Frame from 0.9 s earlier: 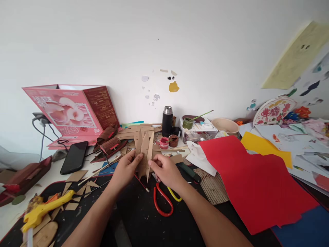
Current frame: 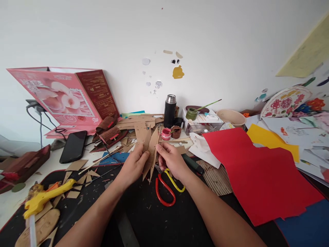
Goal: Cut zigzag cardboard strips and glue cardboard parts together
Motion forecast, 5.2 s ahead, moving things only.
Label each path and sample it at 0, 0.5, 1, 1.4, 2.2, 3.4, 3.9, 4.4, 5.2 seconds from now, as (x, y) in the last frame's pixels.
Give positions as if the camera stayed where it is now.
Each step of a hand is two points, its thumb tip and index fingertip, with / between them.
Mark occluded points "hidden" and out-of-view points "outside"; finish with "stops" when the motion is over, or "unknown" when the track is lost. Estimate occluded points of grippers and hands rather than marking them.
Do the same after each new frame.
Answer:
three-panel pointed cardboard boat hull: (150, 152) (152, 152) (152, 151) (152, 149) (157, 154) (154, 153) (154, 154) (154, 151) (153, 154)
left hand: (151, 150)/(151, 153) (163, 160)/(155, 149) (162, 159)/(151, 159) (157, 155)/(153, 155) (158, 161)/(158, 146) (159, 152)/(157, 144) (157, 152)/(156, 145) (157, 151)/(156, 144) (154, 148)/(159, 145)

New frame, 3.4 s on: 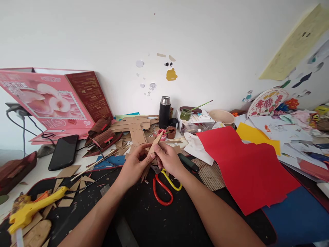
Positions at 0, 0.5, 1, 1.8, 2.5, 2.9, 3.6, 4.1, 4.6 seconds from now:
left hand: (156, 153)/(153, 145) (154, 153)/(152, 146) (154, 152)/(153, 145) (151, 149)/(155, 146) (151, 150)/(155, 152) (156, 154)/(158, 150) (155, 153)/(157, 149) (146, 146)/(154, 151) (154, 152)/(157, 153)

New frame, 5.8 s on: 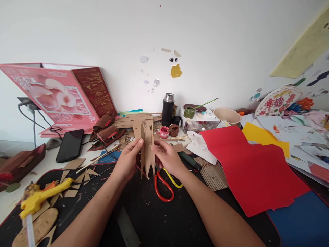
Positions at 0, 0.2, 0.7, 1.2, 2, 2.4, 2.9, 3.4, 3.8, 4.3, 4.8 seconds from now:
three-panel pointed cardboard boat hull: (147, 150) (149, 151) (144, 144) (144, 142) (148, 144) (146, 144) (137, 142) (149, 156) (151, 157) (154, 156) (155, 157)
left hand: (147, 140)/(150, 141) (147, 140)/(152, 141) (147, 146)/(148, 145) (147, 148)/(147, 149) (154, 148)/(151, 150) (153, 147)/(151, 150) (143, 141)/(146, 141) (156, 153)/(157, 167) (157, 158)/(155, 169) (158, 159)/(159, 162) (159, 158)/(161, 163)
right hand: (150, 145)/(151, 147) (150, 145)/(152, 151) (149, 152)/(157, 160) (150, 154)/(156, 160) (149, 157)/(151, 159) (145, 160)/(148, 159) (151, 145)/(153, 153) (156, 139)/(158, 150) (157, 140)/(159, 151) (161, 137)/(164, 148) (163, 134)/(159, 147)

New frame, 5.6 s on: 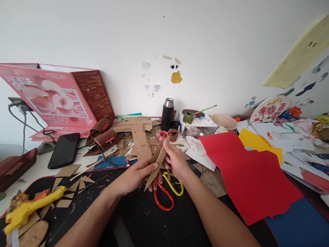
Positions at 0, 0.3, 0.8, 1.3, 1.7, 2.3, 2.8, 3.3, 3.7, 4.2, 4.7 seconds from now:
three-panel pointed cardboard boat hull: (156, 162) (156, 159) (158, 160) (148, 155) (148, 155) (149, 156) (136, 152) (144, 157) (151, 161) (150, 164) (151, 166)
left hand: (162, 163)/(162, 168) (163, 165)/(161, 166) (163, 168)/(162, 173) (156, 155)/(153, 152) (154, 152)/(148, 155) (151, 152)/(156, 149) (143, 146)/(143, 147) (153, 150)/(149, 155) (162, 158)/(157, 166) (160, 159)/(161, 164) (162, 161)/(160, 171)
right hand: (164, 140)/(159, 152) (166, 138)/(161, 152) (165, 139)/(160, 150) (160, 144)/(160, 159) (154, 148)/(154, 155) (153, 149)/(153, 154) (153, 149)/(153, 157) (158, 144)/(156, 153) (155, 146)/(156, 151) (157, 146)/(155, 152) (156, 146)/(157, 155)

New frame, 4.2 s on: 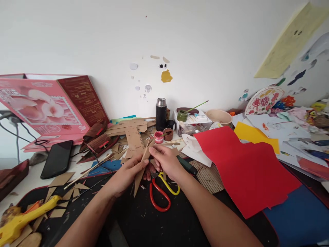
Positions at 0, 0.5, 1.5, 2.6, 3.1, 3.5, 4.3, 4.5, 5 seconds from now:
left hand: (152, 159)/(154, 165) (154, 161)/(154, 171) (153, 165)/(153, 172) (148, 158)/(153, 176) (154, 165)/(155, 168) (153, 162)/(154, 170) (155, 161)/(154, 171) (155, 162)/(153, 171) (150, 160)/(156, 170)
right hand: (148, 146)/(149, 153) (148, 147)/(150, 156) (150, 146)/(146, 153) (156, 140)/(154, 153) (154, 142)/(156, 154) (153, 142)/(151, 153) (149, 145)/(151, 155) (149, 145)/(150, 155) (152, 144)/(150, 155)

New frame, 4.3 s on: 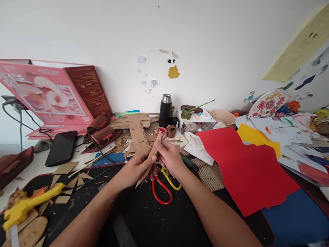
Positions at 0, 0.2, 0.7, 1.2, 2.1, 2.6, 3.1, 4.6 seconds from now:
left hand: (161, 155)/(158, 166) (160, 157)/(157, 166) (155, 154)/(160, 165) (156, 152)/(153, 154) (157, 155)/(159, 145) (154, 154)/(161, 148) (156, 154)/(162, 150) (154, 153)/(160, 148)
right hand: (155, 140)/(155, 150) (155, 140)/(155, 150) (158, 139)/(154, 150) (150, 145)/(150, 151) stops

